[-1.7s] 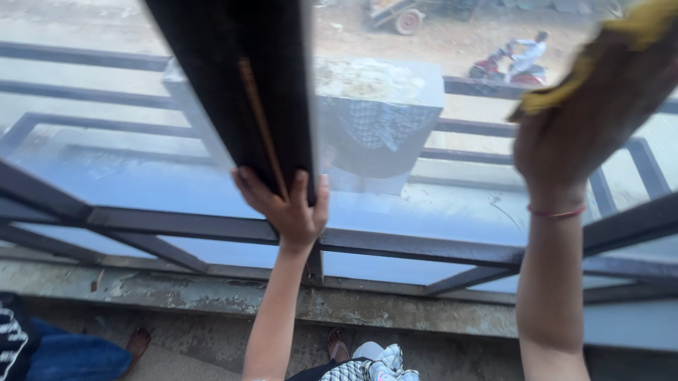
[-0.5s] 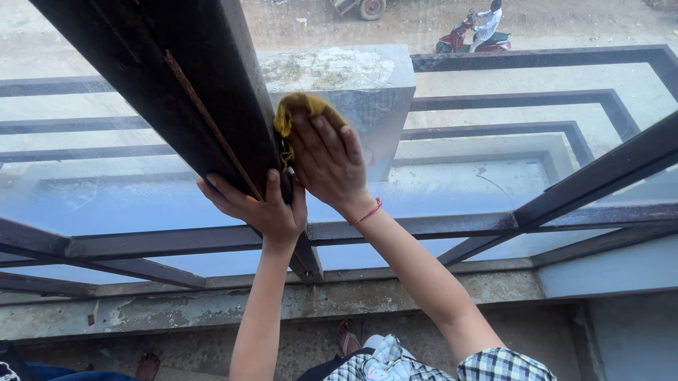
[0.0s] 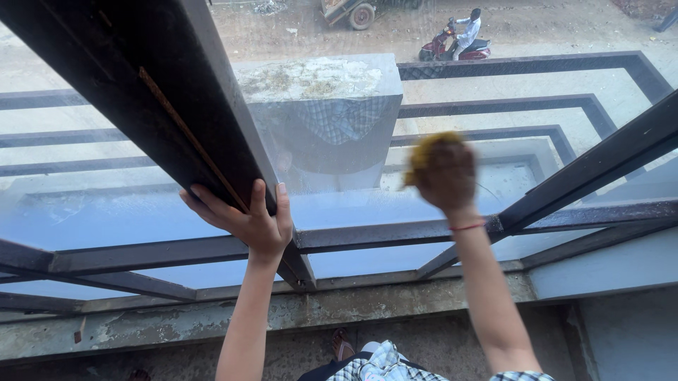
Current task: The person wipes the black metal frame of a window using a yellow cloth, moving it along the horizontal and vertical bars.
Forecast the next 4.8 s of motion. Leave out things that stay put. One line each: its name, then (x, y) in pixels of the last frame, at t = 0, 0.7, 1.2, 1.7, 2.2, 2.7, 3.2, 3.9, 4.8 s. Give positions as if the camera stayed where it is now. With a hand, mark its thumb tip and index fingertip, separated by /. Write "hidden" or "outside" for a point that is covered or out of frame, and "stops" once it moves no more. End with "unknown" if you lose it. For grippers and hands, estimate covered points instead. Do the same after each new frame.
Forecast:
yellow cloth: (434, 156) (450, 178) (303, 184) (480, 187) (403, 202) (482, 193) (411, 211) (455, 205) (431, 193)
right hand: (412, 169)/(429, 137) (420, 183)/(458, 172) (299, 206)/(288, 190) (450, 189)/(485, 176) (397, 200)/(432, 197) (484, 191)/(499, 193) (425, 201)/(442, 205) (458, 198)/(466, 203) (421, 189)/(457, 188)

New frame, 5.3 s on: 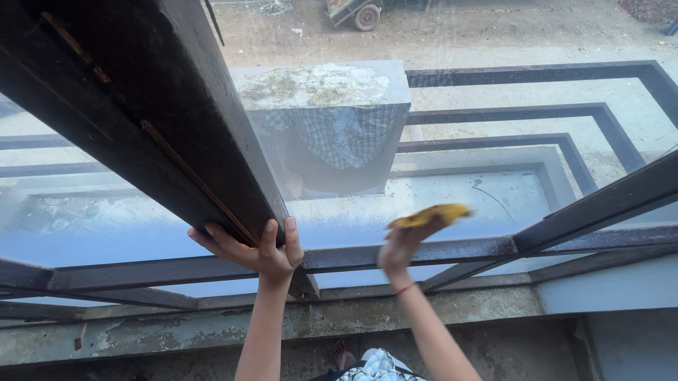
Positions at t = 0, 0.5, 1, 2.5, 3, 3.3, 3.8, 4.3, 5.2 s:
yellow cloth: (431, 216) (557, 121) (443, 171) (369, 248) (339, 250) (342, 239) (324, 106) (314, 174) (334, 243)
right hand: (410, 224)/(447, 215) (496, 161)/(553, 124) (396, 201)/(424, 157) (371, 295)/(341, 254) (332, 297)/(303, 253) (327, 281)/(303, 243) (264, 143)/(265, 70) (284, 199)/(282, 169) (315, 265)/(320, 240)

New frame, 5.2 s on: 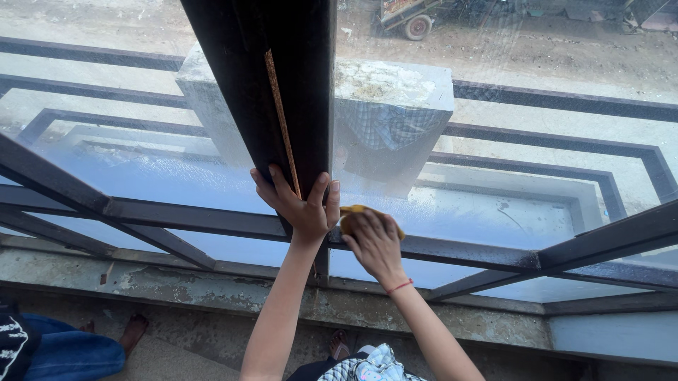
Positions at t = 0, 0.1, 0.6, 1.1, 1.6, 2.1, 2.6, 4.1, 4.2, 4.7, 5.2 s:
yellow cloth: (369, 219) (381, 218) (511, 149) (458, 216) (482, 248) (422, 243) (448, 249) (382, 240) (364, 239) (404, 245) (370, 242)
left hand: (332, 185)/(323, 176) (333, 186)/(323, 176) (332, 185)/(323, 176) (335, 188)/(326, 179) (329, 190)/(320, 180) (338, 182)/(292, 189) (335, 179)/(281, 179) (334, 176)/(286, 176) (334, 176)/(286, 176) (335, 178)/(288, 178) (336, 180)/(288, 181)
right hand: (347, 236)/(356, 214) (366, 229)/(379, 208) (479, 163)/(510, 147) (452, 228)/(450, 214) (482, 267)/(472, 248) (414, 263)/(398, 242) (441, 271)/(422, 250) (370, 268)/(356, 236) (354, 266)/(339, 234) (396, 276)/(380, 246) (365, 271)/(348, 238)

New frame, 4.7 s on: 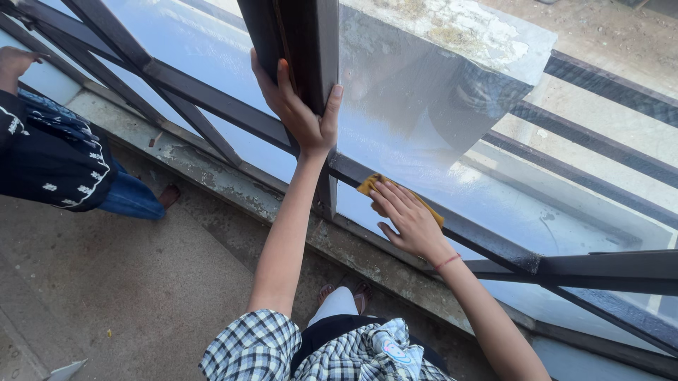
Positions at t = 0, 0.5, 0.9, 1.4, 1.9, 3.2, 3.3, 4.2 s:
yellow cloth: (397, 198) (364, 182) (485, 242) (384, 192) (401, 200) (456, 228) (460, 227) (426, 214)
left hand: (336, 90)/(279, 66) (337, 94)/(280, 71) (338, 97)/(281, 73) (337, 95)/(281, 71) (337, 95)/(281, 70) (340, 113)/(366, 102) stops
right hand: (377, 224)/(372, 189) (350, 208)/(343, 170) (459, 257)/(459, 227) (364, 219)/(358, 180) (382, 222)/(376, 188) (439, 234)/(428, 212) (443, 238)/(433, 214) (409, 224)/(403, 202)

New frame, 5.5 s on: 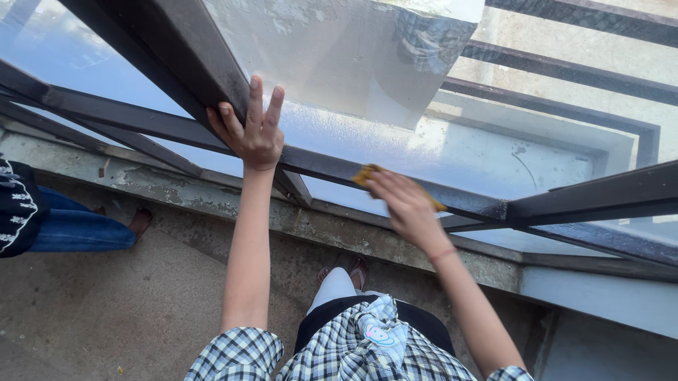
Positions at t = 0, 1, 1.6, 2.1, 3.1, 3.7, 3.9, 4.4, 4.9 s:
yellow cloth: (394, 186) (484, 210) (467, 208) (389, 186) (323, 170) (315, 168) (327, 176) (316, 172) (319, 175)
right hand: (384, 198)/(369, 179) (465, 226)/(493, 202) (443, 223)/(464, 197) (365, 213)/(365, 178) (318, 186)/(289, 166) (308, 185)/(276, 172) (325, 191)/(297, 180) (311, 191)/(282, 176) (321, 192)/(290, 178)

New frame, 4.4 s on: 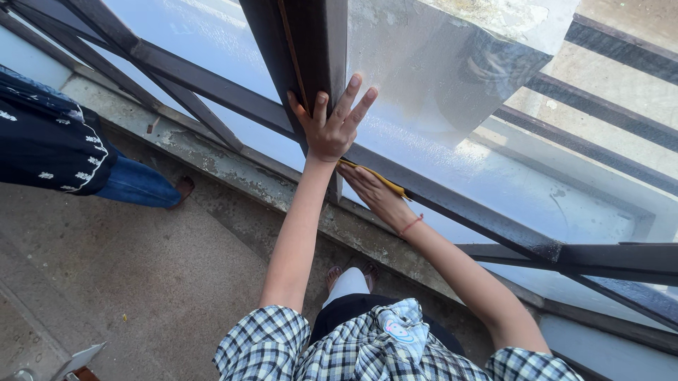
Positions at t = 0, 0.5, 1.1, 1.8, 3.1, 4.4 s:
yellow cloth: (376, 177) (379, 181) (447, 218) (490, 242) (488, 236) (569, 257)
left hand: (348, 100)/(376, 92) (350, 102)/(372, 92) (344, 103)/(375, 92) (347, 106)/(375, 92) (340, 100)/(364, 92) (485, 215)/(477, 194)
right hand: (366, 194)/(344, 174) (375, 197)/(351, 177) (430, 233)/(408, 209) (465, 250)/(450, 229) (467, 243)/(457, 227) (521, 251)/(579, 261)

